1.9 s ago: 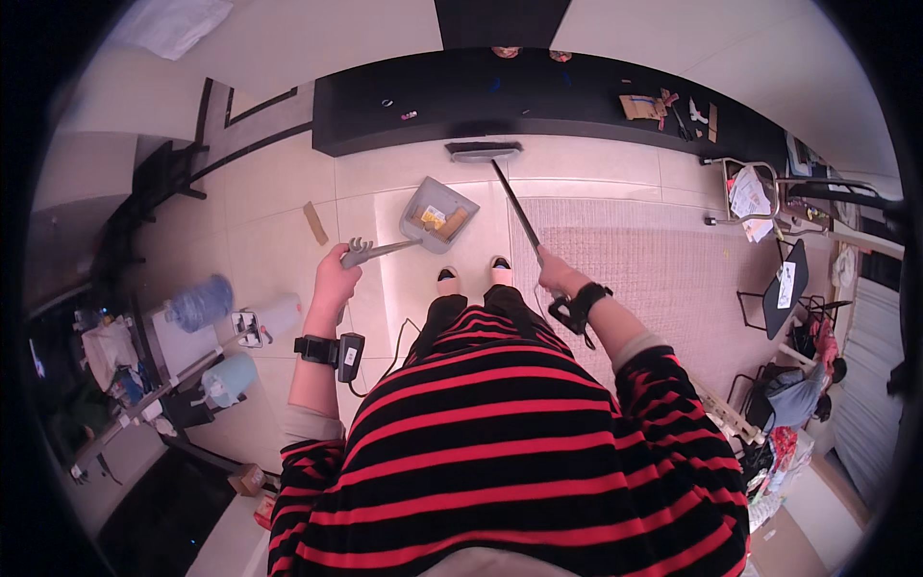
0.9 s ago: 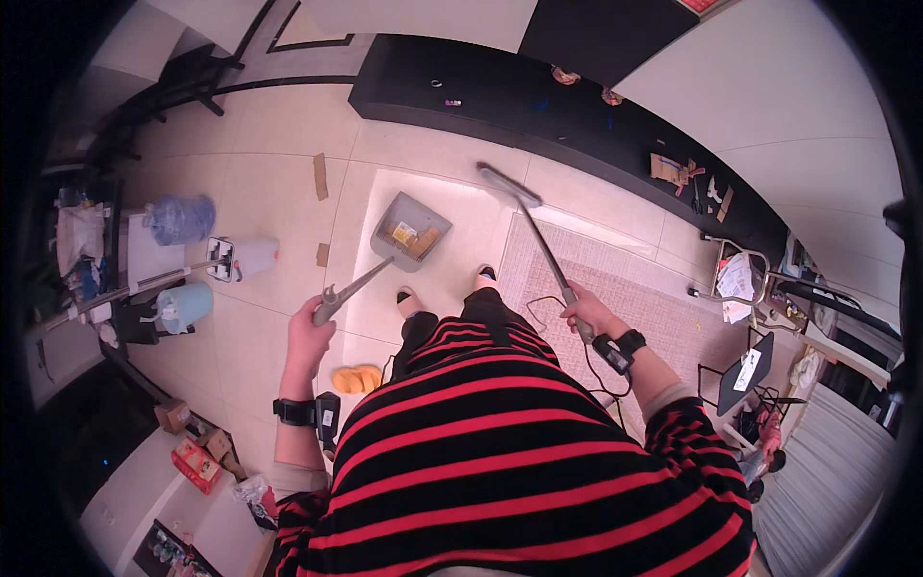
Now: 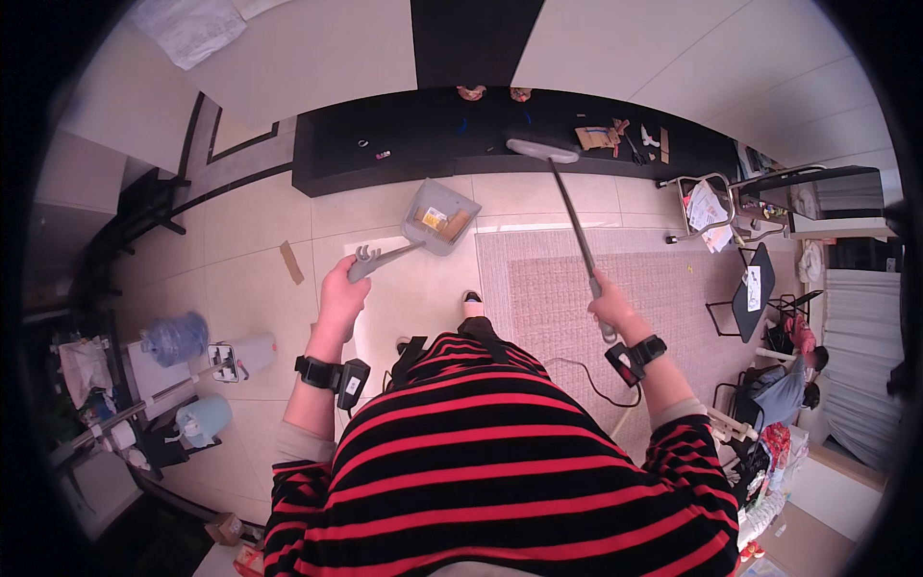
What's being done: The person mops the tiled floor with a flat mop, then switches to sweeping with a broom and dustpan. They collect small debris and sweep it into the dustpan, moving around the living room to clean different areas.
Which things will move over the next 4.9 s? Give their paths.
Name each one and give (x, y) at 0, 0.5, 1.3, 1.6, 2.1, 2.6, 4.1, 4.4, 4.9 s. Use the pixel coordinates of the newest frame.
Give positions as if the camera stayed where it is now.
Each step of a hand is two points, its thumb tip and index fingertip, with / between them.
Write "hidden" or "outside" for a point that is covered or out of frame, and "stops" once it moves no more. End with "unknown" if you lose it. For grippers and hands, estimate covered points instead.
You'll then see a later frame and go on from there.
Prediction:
gray broom: (571, 213) (531, 239) (455, 142) (422, 143) (397, 213) (328, 235) (299, 337) (323, 375) (310, 365)
gray long-handled dustpan: (438, 221) (460, 205) (368, 228) (357, 228) (337, 238) (312, 313) (302, 429) (307, 449) (315, 457)
long cardboard strip: (291, 263) (291, 263) (291, 263) (291, 263) (291, 263) (291, 263) (291, 416) (296, 444) (305, 450)
bunch of cardboard scraps: (454, 225) (471, 211) (384, 228) (374, 226) (362, 229) (342, 295) (321, 413) (320, 432) (318, 453)
left hand: (362, 282)/(361, 258) (374, 273)/(365, 253) (321, 315)/(309, 304) (318, 318)/(304, 307) (309, 322)/(298, 306) (317, 427)/(305, 413) (339, 508)/(328, 499) (343, 497)/(337, 492) (352, 474)/(368, 461)
right hand: (593, 309)/(596, 272) (602, 359)/(590, 314) (514, 206)/(501, 172) (479, 197)/(466, 168) (508, 265)/(483, 230) (408, 259)/(391, 232) (358, 316)/(341, 305) (361, 333)/(350, 329) (357, 325)/(337, 314)

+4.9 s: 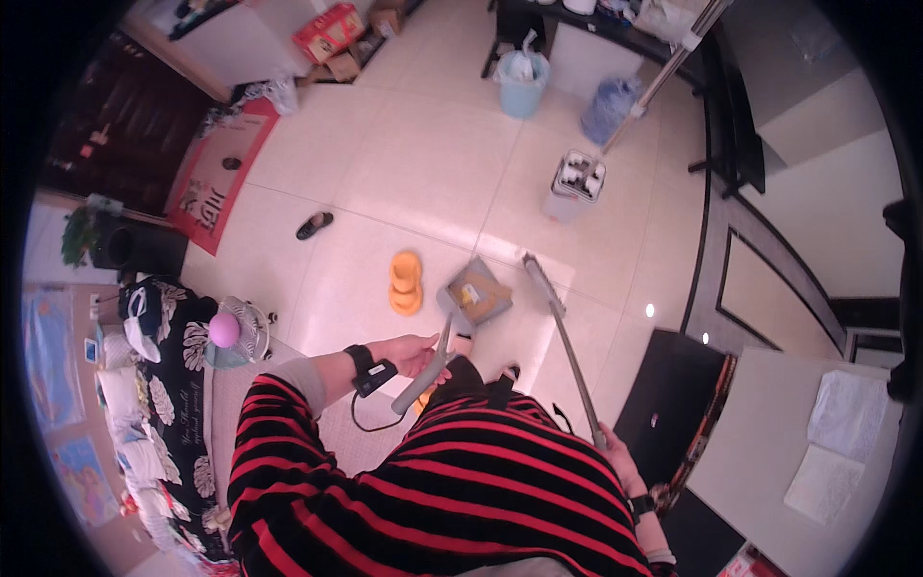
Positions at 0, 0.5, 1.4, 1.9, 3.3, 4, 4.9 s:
gray broom: (571, 358) (536, 338) (464, 87) (426, 6) outside outside (364, 26)
gray long-handled dustpan: (475, 294) (449, 258) (365, 16) outside outside outside (399, 16)
long cardboard strip: (487, 287) (462, 244) (375, 4) outside hidden hidden hidden
bunch of cardboard scraps: (480, 307) (455, 267) (374, 23) outside outside hidden hidden
left hand: (439, 334)/(448, 362) (418, 311)/(409, 312) (326, 92)/(316, 98) (327, 1)/(320, 4) outside outside outside
right hand: (592, 455)/(601, 421) (556, 436)/(567, 405) (493, 118)/(497, 118) (442, 15)/(451, 21) outside outside (327, 24)/(342, 40)

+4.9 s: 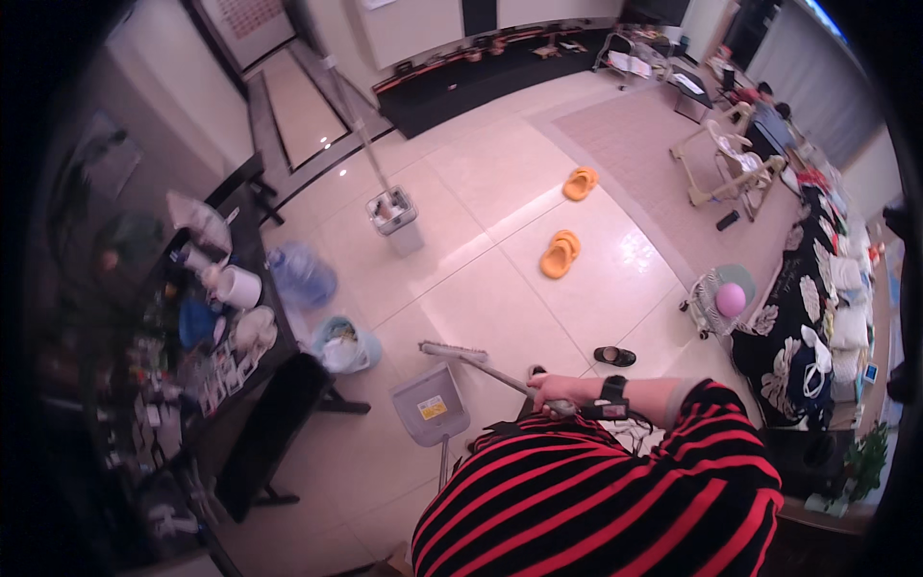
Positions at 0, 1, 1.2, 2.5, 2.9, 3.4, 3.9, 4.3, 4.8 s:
gray broom: (493, 372) (579, 189) (577, 168) (587, 45) (606, 50) (632, 53) (622, 34) (613, 23) (609, 9)
gray long-handled dustpan: (431, 407) (503, 155) (503, 125) (551, 38) (579, 39) (610, 46) (605, 28) (591, 19) (582, 8)
left hand: (426, 504)/(432, 511) (481, 208)/(472, 216) (470, 173)/(459, 177) (516, 37)/(513, 37) (537, 20)/(537, 21) (576, 15)/(578, 17) (572, 11)/(576, 12) (565, 12)/(569, 11) (565, 4)/(568, 3)
right hand: (536, 411)/(526, 387) (617, 234)/(616, 225) (603, 202)/(602, 201) (587, 53)/(593, 60) (601, 56)/(606, 62) (634, 59)/(634, 62) (631, 42)/(631, 45) (627, 26)/(626, 30) (631, 14)/(628, 16)

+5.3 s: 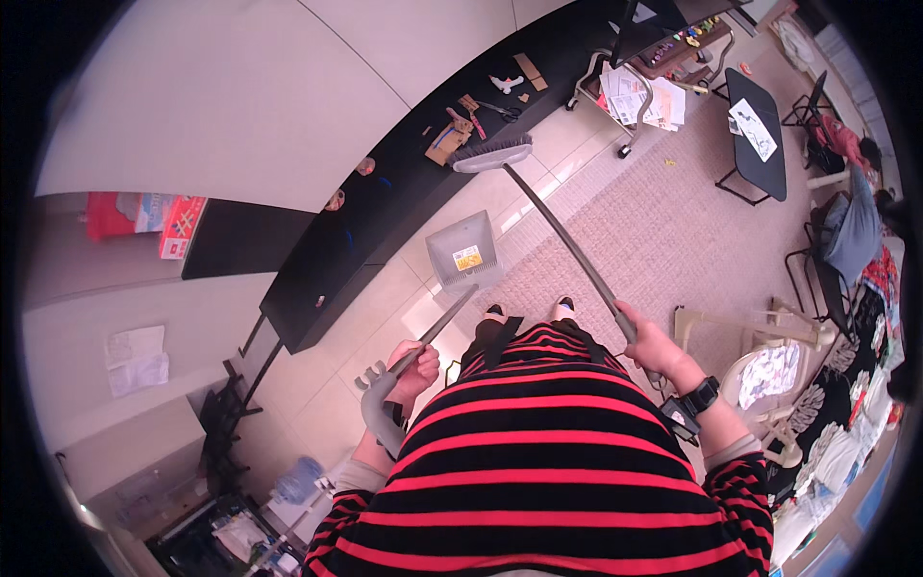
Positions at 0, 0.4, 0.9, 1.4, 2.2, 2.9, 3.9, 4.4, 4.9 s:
gray broom: (554, 224) (574, 196) (520, 188) (500, 187) (586, 111) (607, 93) (632, 135) (631, 113) (607, 93)
gray long-handled dustpan: (464, 255) (459, 249) (441, 244) (424, 227) (489, 169) (514, 141) (525, 112) (524, 126) (473, 169)
stack of cut cardboard: (447, 141) (447, 141) (393, 142) (352, 174) stops
rectangular cardboard strip: (531, 71) (531, 71) (531, 71) (531, 71) (522, 27) (520, 20) (524, 68) (529, 114) (476, 158)
white glue gun: (506, 84) (506, 84) (506, 84) (506, 84) (499, 52) (493, 38) stops
left hand: (417, 343)/(424, 352) (419, 350)/(429, 358) (400, 345)/(406, 354) (389, 324)/(392, 334) (451, 280)/(454, 289) (487, 235)/(485, 247) (517, 163)/(513, 175) (514, 194)/(510, 207) (485, 227)/(478, 245)
right hand: (630, 351)/(618, 301) (652, 321)/(638, 273) (609, 312)/(589, 265) (601, 326)/(585, 272) (635, 200)/(627, 165) (666, 195)/(660, 156) (727, 257)/(707, 209) (754, 258)/(731, 206) (720, 191)/(691, 153)

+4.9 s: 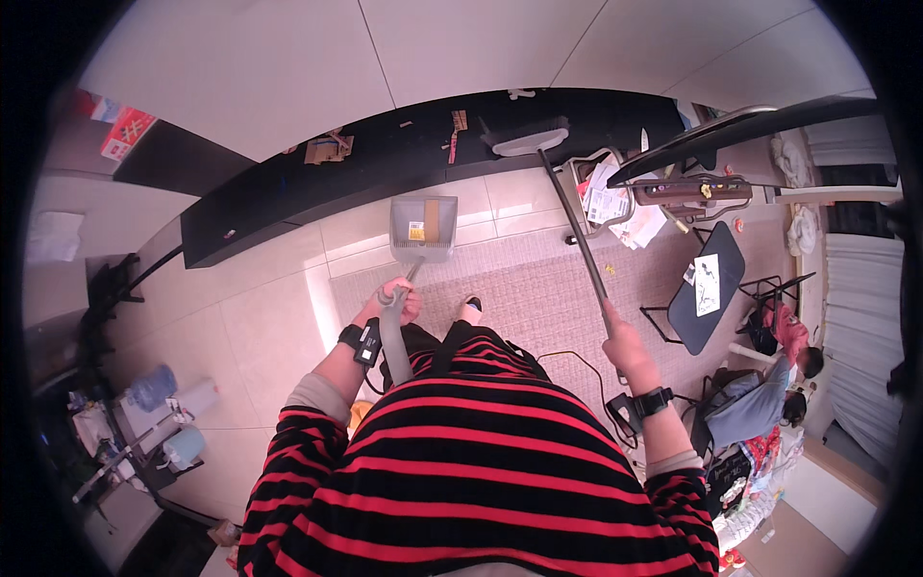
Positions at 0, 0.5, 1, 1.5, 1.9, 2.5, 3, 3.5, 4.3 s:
gray broom: (571, 218) (514, 167) (497, 217) (509, 217) (489, 206) (457, 217) (436, 238) (362, 266) (277, 263)
gray long-handled dustpan: (424, 229) (434, 214) (437, 212) (425, 216) (394, 223) (383, 225) (367, 230) (347, 243) (300, 263)
rectangular cardboard strip: (431, 221) (436, 203) (444, 201) (427, 206) (390, 215) (369, 220) (345, 229) (314, 247) (248, 270)
pink strip with cardboard scrap: (456, 136) (456, 136) (441, 184) (446, 213) (412, 219) (400, 223) (382, 231) hidden hidden
left hand: (410, 283)/(398, 294) (409, 273)/(399, 284) (412, 269)/(404, 279) (400, 283)/(390, 294) (377, 297)/(368, 307) (347, 304)/(339, 315) (334, 312)/(326, 322) (308, 328)/(302, 341) (267, 352)/(263, 363)
right hand: (615, 340)/(608, 300) (547, 238)/(543, 198) (576, 318)/(558, 275) (598, 340)/(588, 289) (552, 298)/(535, 259) (557, 339)/(542, 291) (529, 334)/(506, 292) (496, 365)/(466, 322) (376, 333)/(348, 291)

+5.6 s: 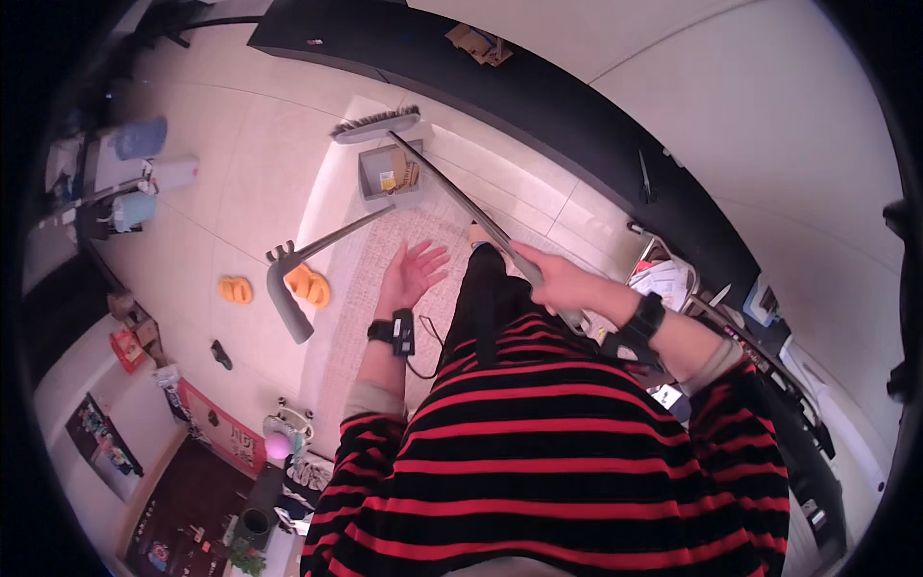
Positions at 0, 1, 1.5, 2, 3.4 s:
gray broom: (454, 192) (522, 188) (585, 215) (578, 220) (511, 174)
left hand: (395, 242)/(424, 241) (541, 193)/(540, 201) (565, 188)/(567, 198) (562, 189)/(565, 199) (557, 201)/(554, 208)
right hand: (542, 295)/(517, 246) (645, 174)/(642, 176) (717, 217)/(714, 214) (714, 245)/(714, 250) (593, 257)/(584, 226)

